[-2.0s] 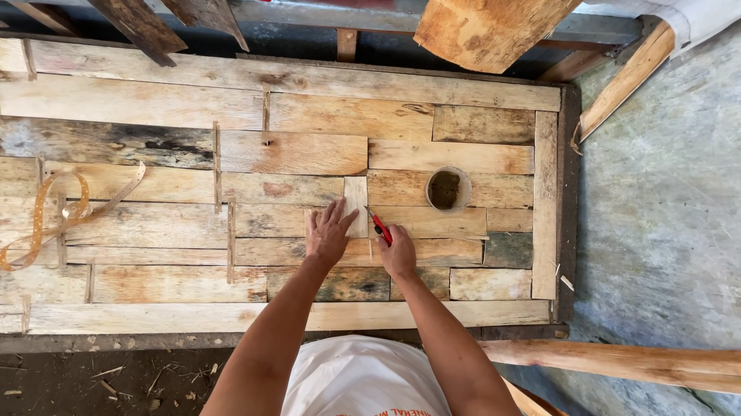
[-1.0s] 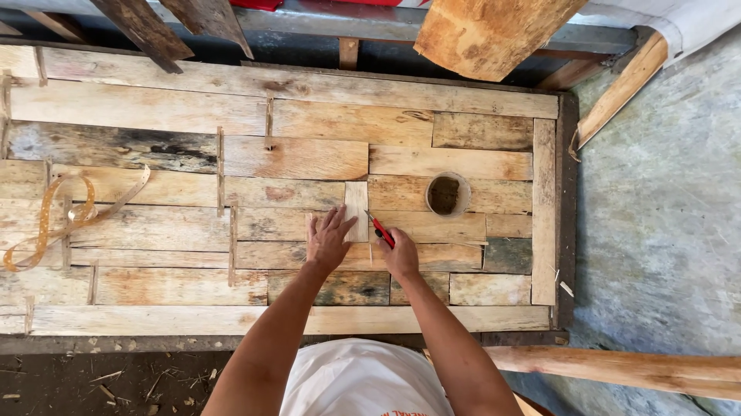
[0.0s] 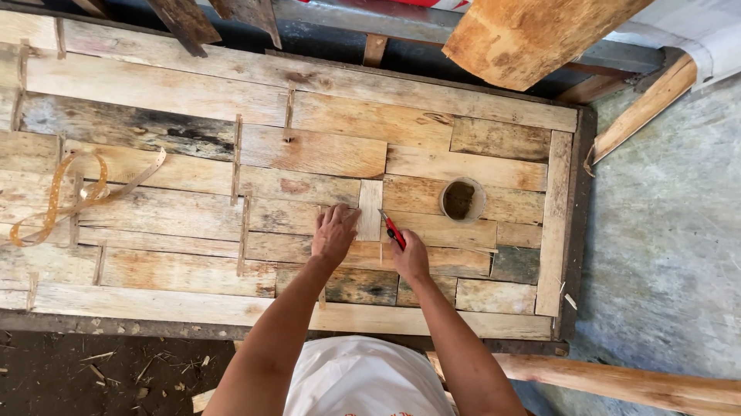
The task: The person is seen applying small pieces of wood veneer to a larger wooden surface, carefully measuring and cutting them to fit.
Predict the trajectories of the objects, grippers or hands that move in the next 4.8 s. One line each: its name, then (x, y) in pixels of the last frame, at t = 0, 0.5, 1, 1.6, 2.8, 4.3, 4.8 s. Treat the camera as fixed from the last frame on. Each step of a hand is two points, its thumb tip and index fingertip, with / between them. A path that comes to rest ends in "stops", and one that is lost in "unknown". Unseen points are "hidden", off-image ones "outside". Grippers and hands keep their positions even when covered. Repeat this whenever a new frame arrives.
red utility knife: (394, 231) (394, 230) (401, 227) (401, 227) (400, 224) (396, 218) (388, 210)
left hand: (355, 233)/(359, 209) (358, 232)/(359, 209) (377, 239)/(380, 209) (372, 245)/(379, 209) (369, 243)/(381, 206) (373, 246)/(374, 207) (371, 246)/(375, 208)
right hand: (390, 239)/(395, 240) (390, 238)/(395, 238) (395, 234)/(400, 236) (396, 233)/(401, 238) (395, 234)/(399, 233) (394, 232)/(406, 208) (385, 226)/(398, 200)

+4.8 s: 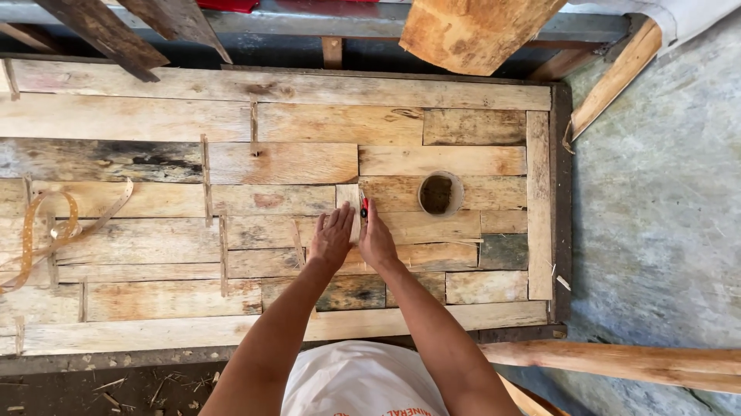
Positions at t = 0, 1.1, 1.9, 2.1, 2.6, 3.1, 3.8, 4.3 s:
red utility knife: (365, 209) (361, 211) (359, 217) (360, 219) (363, 226) (361, 214) stops
right hand: (364, 226)/(374, 197) (357, 227)/(372, 198) (358, 236)/(370, 206) (358, 241)/(371, 211) (362, 247)/(373, 218) (359, 231)/(372, 203) stops

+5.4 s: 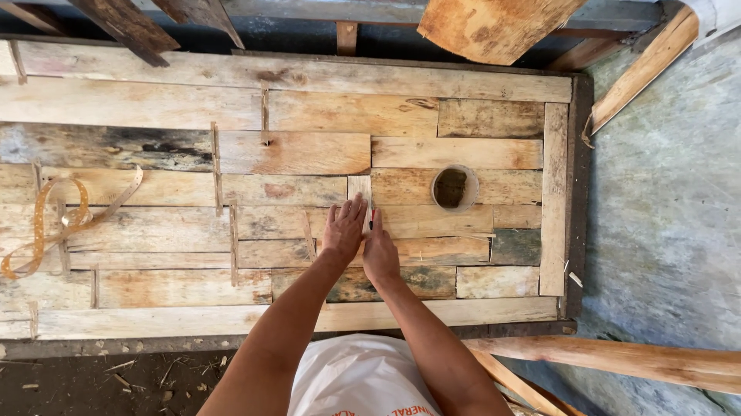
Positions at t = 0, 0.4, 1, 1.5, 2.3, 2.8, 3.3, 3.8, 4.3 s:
red utility knife: (373, 218) (373, 223) (378, 225) (376, 203) (375, 203) (374, 217) (384, 189) (385, 181) (389, 183)
right hand: (368, 238)/(381, 209) (370, 242)/(381, 212) (375, 242)/(386, 212) (373, 220)/(387, 192) (373, 220)/(386, 193) (371, 237)/(384, 208) (373, 201)/(384, 201) (369, 197)/(381, 195) (375, 199)/(384, 197)

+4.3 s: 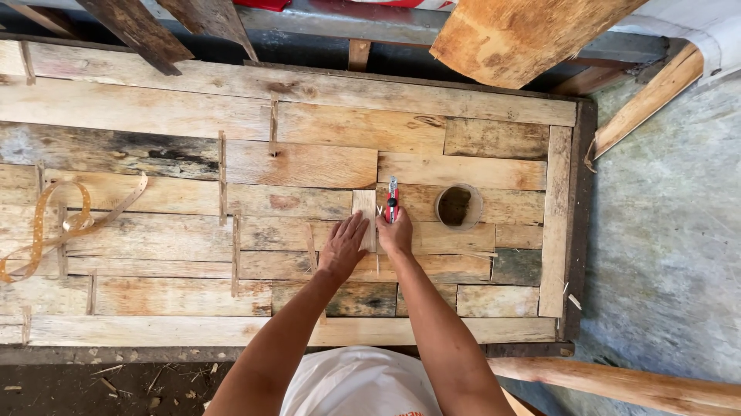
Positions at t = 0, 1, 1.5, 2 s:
red utility knife: (393, 201) (415, 205) (413, 180) (410, 107)
thin wood sliver: (380, 213) (394, 219) (390, 197) (394, 106)
left hand: (368, 252)/(366, 217) (369, 252)/(366, 217) (367, 234)/(367, 211) (369, 219)/(372, 207)
right hand: (378, 216)/(387, 215) (395, 216)/(396, 217) (393, 192)/(395, 190) (393, 105)/(393, 105)

